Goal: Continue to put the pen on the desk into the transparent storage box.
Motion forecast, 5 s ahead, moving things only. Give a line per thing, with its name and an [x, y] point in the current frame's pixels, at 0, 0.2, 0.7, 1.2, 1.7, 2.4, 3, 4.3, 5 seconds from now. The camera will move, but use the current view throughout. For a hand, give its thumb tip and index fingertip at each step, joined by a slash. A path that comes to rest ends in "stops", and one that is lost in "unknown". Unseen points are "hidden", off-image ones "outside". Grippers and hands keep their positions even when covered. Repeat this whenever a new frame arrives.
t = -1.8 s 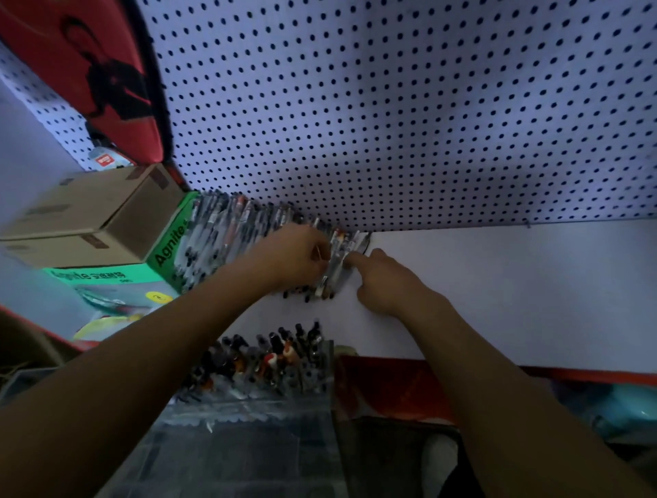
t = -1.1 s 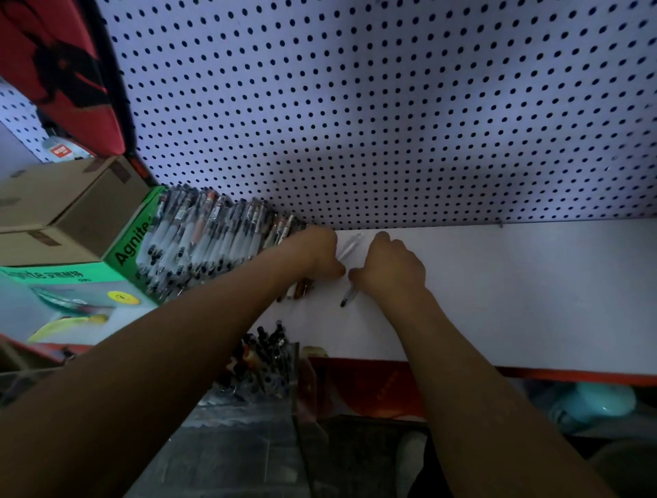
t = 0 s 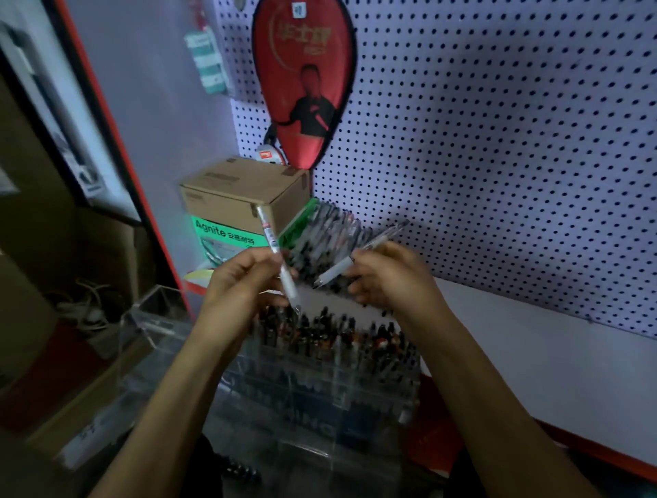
white pen with red label: [278, 259] [215, 266] [232, 291] [240, 297] [237, 302] hidden hidden hidden hidden
clear pen with black tip: [357, 255] [302, 247] [252, 282] [250, 278] [250, 301] [248, 307] hidden hidden hidden
left hand: [278, 256]/[289, 259] [223, 272]/[230, 278] [241, 310]/[230, 306] [244, 305]/[239, 298] [246, 310]/[233, 310] [229, 317]/[230, 295] [384, 273]/[386, 270] [415, 270]/[396, 282] [411, 274]/[408, 288]
right hand: [353, 252]/[351, 257] [297, 248]/[300, 255] [245, 294]/[251, 297] [246, 288]/[250, 285] [253, 307]/[259, 307] [293, 291]/[287, 290] [436, 274]/[430, 282] [429, 305]/[413, 279] [427, 297]/[437, 306]

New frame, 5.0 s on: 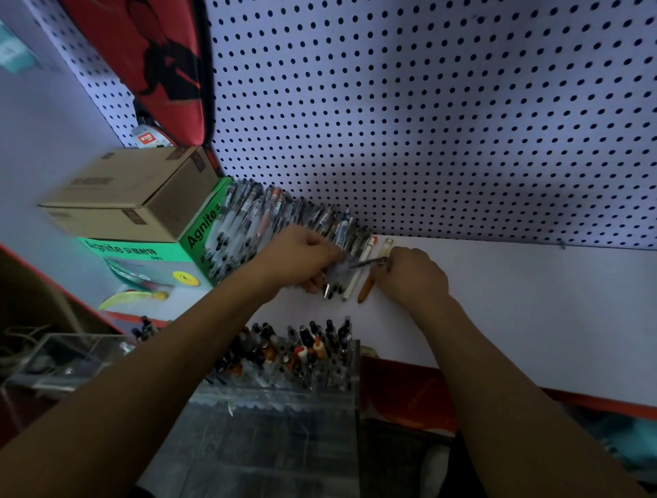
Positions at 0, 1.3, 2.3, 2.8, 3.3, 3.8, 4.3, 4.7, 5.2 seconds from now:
blue patterned pen: [351, 267] [268, 284] [119, 309] [67, 332] [101, 352] [115, 352] [113, 357] [107, 357] [113, 355]
orange pen: [370, 281] [391, 292] [229, 256] [117, 281] [126, 320] [144, 326] [145, 323] [127, 340] [161, 340]
left hand: [340, 248]/[338, 267] [270, 266]/[276, 277] [119, 309]/[127, 295] [99, 345]/[74, 351] [120, 364]/[98, 362] [117, 359]/[121, 345] [114, 364]/[120, 349] [108, 357]/[111, 346] [112, 357]/[112, 346]
right hand: [376, 264]/[390, 271] [391, 277]/[401, 298] [236, 255]/[232, 265] [119, 284]/[126, 283] [122, 316]/[145, 309] [144, 327]/[145, 315] [138, 337]/[149, 317] [121, 319]/[124, 314] [151, 330]/[150, 324]

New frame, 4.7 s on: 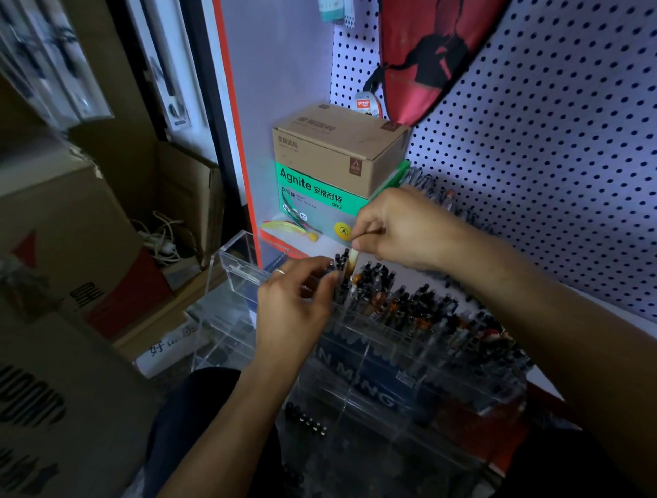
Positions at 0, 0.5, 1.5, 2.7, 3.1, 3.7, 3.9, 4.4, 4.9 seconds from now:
gray gel pen: hidden hidden hidden hidden [543, 299] [558, 306] [580, 303] [557, 249] [332, 222]
thick white pen with red-marked cap: [514, 307] [514, 307] [514, 307] [514, 307] [514, 307] [514, 307] [554, 311] [581, 283] [412, 241]
left hand: [337, 270]/[331, 262] [337, 271]/[332, 262] [331, 284]/[336, 240] [520, 267]/[527, 267] [540, 296]/[539, 300] [549, 312]/[543, 304] [590, 311]/[572, 309] [575, 235]/[569, 246] [333, 213]/[339, 199]
right hand: [351, 245]/[348, 241] [348, 263]/[346, 257] [354, 314]/[359, 270] [574, 285]/[567, 282] [581, 320]/[570, 310] [613, 332]/[599, 329] [628, 301]/[622, 302] [656, 263]/[640, 263] [458, 216]/[455, 214]

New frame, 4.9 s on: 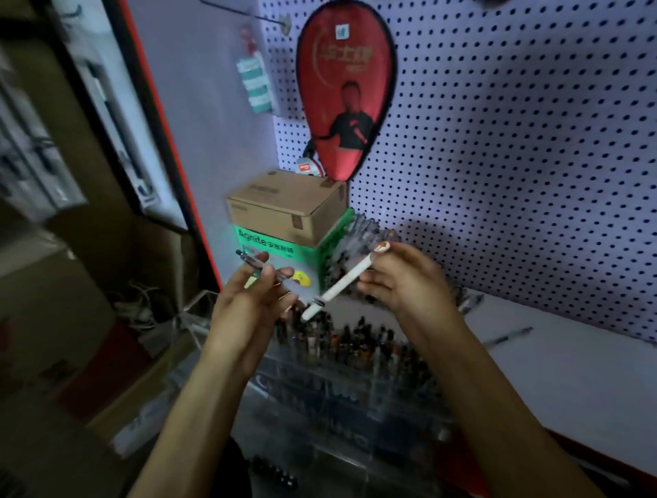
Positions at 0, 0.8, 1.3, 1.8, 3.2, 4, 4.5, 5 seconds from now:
gray gel pen: [269, 273] [265, 312] hidden hidden hidden hidden hidden hidden
thick white pen with red-marked cap: [345, 280] [271, 311] [263, 307] stops
clear pen with white grip: hidden hidden hidden hidden [485, 296] [389, 273] [217, 283] [250, 296]
clear gel pen with dark clip: [507, 338] [507, 338] [507, 338] [507, 338] [518, 339] [437, 282] [285, 262] [272, 315]
left hand: [269, 266]/[273, 253] [261, 321]/[264, 307] [257, 311]/[261, 303] [408, 283]/[417, 281] [484, 295]/[478, 304] [388, 260]/[395, 259] [214, 278]/[220, 277] [255, 307]/[251, 298]
right hand: [372, 255]/[369, 254] [271, 303]/[271, 305] [314, 295]/[305, 294] [457, 279]/[450, 281] [517, 333]/[516, 332] [436, 279]/[427, 276] [281, 268]/[283, 249] [266, 291]/[266, 284]

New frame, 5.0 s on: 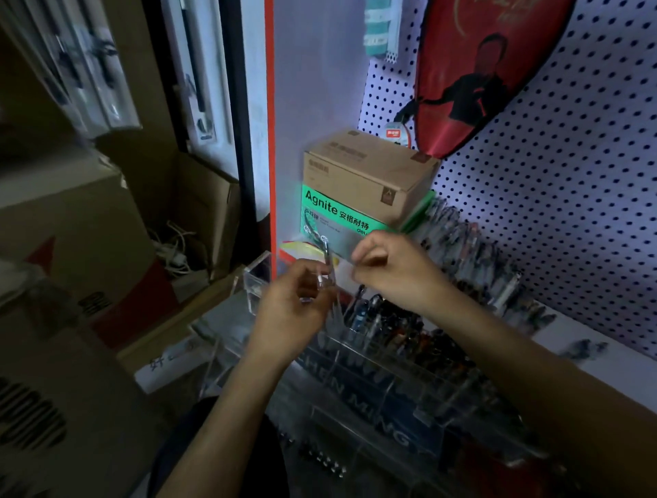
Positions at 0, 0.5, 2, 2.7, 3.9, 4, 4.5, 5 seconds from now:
clear pen with frosted grip: hidden hidden hidden hidden [595, 318] [587, 314] [395, 270] [314, 273]
clear pen with frosted grip: hidden hidden hidden [573, 365] [611, 349] [606, 342] [473, 272] [359, 252]
left hand: [332, 286]/[331, 275] [329, 272]/[314, 245] [342, 281]/[357, 265] [574, 324]/[576, 323] [606, 303]/[611, 298] [594, 304]/[605, 283] [392, 265]/[382, 218] [313, 270]/[293, 221]
right hand: [350, 271]/[351, 263] [371, 278]/[368, 271] [426, 297]/[425, 289] [608, 364]/[593, 359] [613, 349]/[616, 329] [610, 344]/[620, 312] [474, 265]/[501, 223] [355, 239]/[371, 201]

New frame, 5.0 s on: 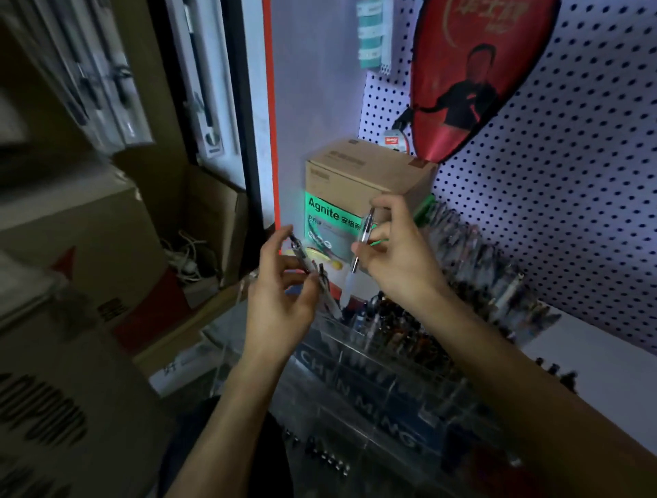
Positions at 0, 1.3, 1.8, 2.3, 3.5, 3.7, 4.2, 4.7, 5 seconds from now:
clear pen with frosted grip: [357, 255] [358, 296] hidden hidden hidden hidden hidden hidden hidden
clear retractable gel pen: hidden hidden hidden hidden [564, 318] [577, 303] [468, 275] [310, 269] [283, 264]
clear retractable gel pen: hidden hidden hidden [543, 333] [595, 362] [600, 335] [519, 299] [377, 252] [351, 242]
left hand: [314, 272]/[293, 226] [349, 302]/[347, 269] [429, 271]/[443, 265] [540, 306]/[542, 304] [565, 317]/[560, 319] [578, 295]/[585, 300] [458, 278]/[483, 287] [316, 283]/[315, 280] [287, 270]/[286, 270]
right hand: [353, 242]/[368, 206] [388, 270]/[385, 263] [496, 286]/[492, 281] [570, 337]/[559, 327] [591, 352]/[620, 361] [595, 324]/[603, 323] [521, 284]/[512, 281] [380, 241]/[381, 243] [343, 250]/[348, 246]

